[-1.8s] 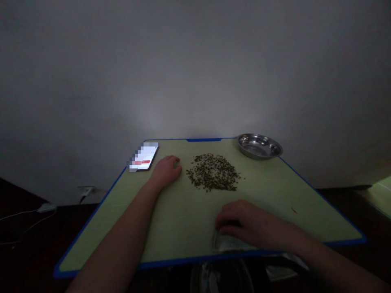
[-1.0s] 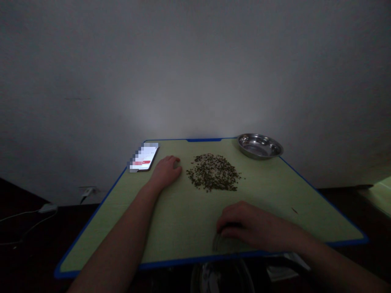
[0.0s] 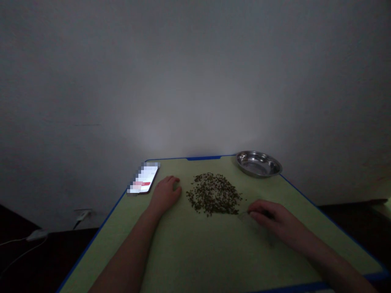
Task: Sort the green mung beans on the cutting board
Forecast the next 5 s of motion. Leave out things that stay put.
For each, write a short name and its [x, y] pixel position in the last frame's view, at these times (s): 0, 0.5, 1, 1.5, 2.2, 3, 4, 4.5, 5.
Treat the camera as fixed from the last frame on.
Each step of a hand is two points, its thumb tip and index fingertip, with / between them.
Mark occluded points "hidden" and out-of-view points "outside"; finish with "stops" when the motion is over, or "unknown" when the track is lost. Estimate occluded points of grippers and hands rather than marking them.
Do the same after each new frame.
clear plastic scraper: [257, 225] [256, 212] [255, 218] [253, 222] [255, 220] [253, 221] [248, 224] [236, 235] [243, 232]
right hand: [250, 213]/[249, 218] [247, 198]/[248, 204] [244, 205]/[243, 211] [245, 210]/[243, 215] [245, 207]/[242, 212] [243, 210]/[239, 214] [237, 212]/[235, 217] [225, 224]/[222, 228] [233, 218]/[230, 222]

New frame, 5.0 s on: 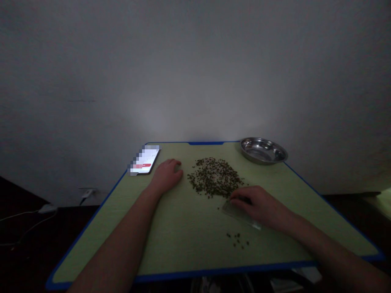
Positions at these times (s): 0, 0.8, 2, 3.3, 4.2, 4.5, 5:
clear plastic scraper: [241, 214] [250, 204] [236, 245] [231, 250] [233, 256] [234, 235] [238, 202]
right hand: [232, 201]/[229, 205] [239, 192]/[237, 196] [225, 236]/[221, 237] [217, 240]/[215, 242] [221, 248]/[218, 250] [226, 224]/[224, 228] [233, 193]/[229, 198]

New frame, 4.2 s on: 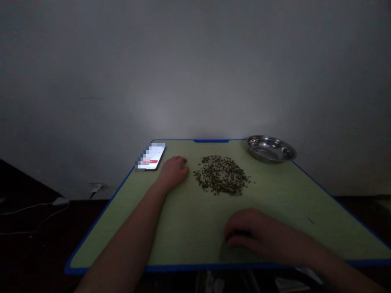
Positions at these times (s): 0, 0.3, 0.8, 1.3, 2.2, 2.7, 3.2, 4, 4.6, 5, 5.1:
clear plastic scraper: [239, 251] [241, 230] [244, 199] [229, 179] [227, 178] [228, 180] [228, 189] [270, 201] [260, 200] [257, 195] [256, 196]
pile of green mung beans: [222, 175] [222, 175] [222, 175] [212, 173] [214, 173] [215, 174] [216, 178] [222, 180] stops
right hand: [227, 242]/[224, 245] [232, 220]/[230, 223] [239, 190]/[235, 195] [223, 169]/[220, 172] [224, 169]/[221, 171] [227, 171]/[223, 175] [227, 180]/[225, 185] [262, 188]/[260, 195] [249, 193]/[248, 201] [248, 188]/[245, 193] [247, 191]/[244, 195]

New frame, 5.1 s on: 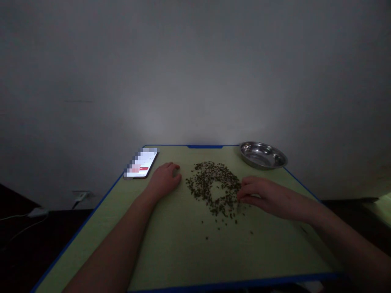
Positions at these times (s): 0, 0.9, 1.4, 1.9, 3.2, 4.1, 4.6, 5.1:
clear plastic scraper: [250, 206] [244, 204] [240, 207] [238, 207] [227, 206] [223, 209] [222, 209] [221, 204]
pile of green mung beans: [215, 188] [215, 188] [213, 187] [212, 187] [210, 183] stops
right hand: [240, 200]/[238, 205] [236, 194]/[234, 200] [231, 196]/[229, 202] [229, 198]/[227, 203] [219, 195]/[218, 201] [216, 197]/[215, 203] [215, 198]/[214, 205] [216, 195]/[216, 201]

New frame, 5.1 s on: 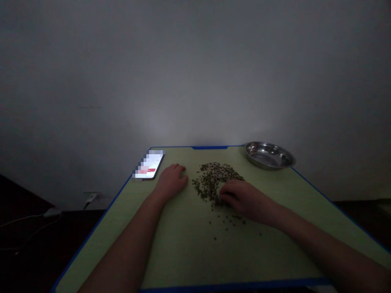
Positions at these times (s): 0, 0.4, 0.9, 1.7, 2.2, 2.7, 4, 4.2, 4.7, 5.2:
clear plastic scraper: [229, 204] [231, 198] [267, 203] [260, 216] [259, 220] [259, 219] [228, 211] [224, 209] [213, 212] [210, 220]
right hand: [223, 196]/[223, 202] [226, 188]/[225, 193] [257, 188]/[258, 196] [253, 200]/[252, 206] [251, 205]/[252, 212] [250, 205]/[250, 212] [225, 198]/[225, 202] [221, 197]/[220, 201] [207, 203]/[205, 205] [203, 210]/[197, 216]

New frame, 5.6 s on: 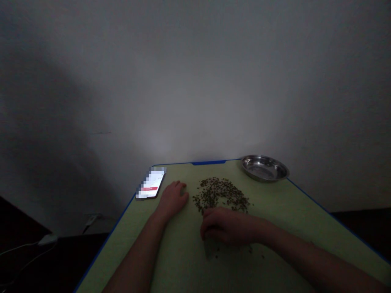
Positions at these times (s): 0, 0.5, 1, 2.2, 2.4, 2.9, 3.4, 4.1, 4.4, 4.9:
clear plastic scraper: [216, 247] [221, 240] [229, 243] [247, 246] [241, 244] [234, 256] [251, 243] [241, 257] [235, 262] [237, 274]
right hand: [208, 236]/[203, 244] [213, 232]/[208, 238] [221, 232]/[218, 238] [240, 231]/[237, 233] [235, 231]/[231, 233] [224, 244]/[218, 246] [241, 229]/[237, 232] [233, 242]/[229, 244] [224, 249]/[219, 252] [225, 260]/[222, 263]

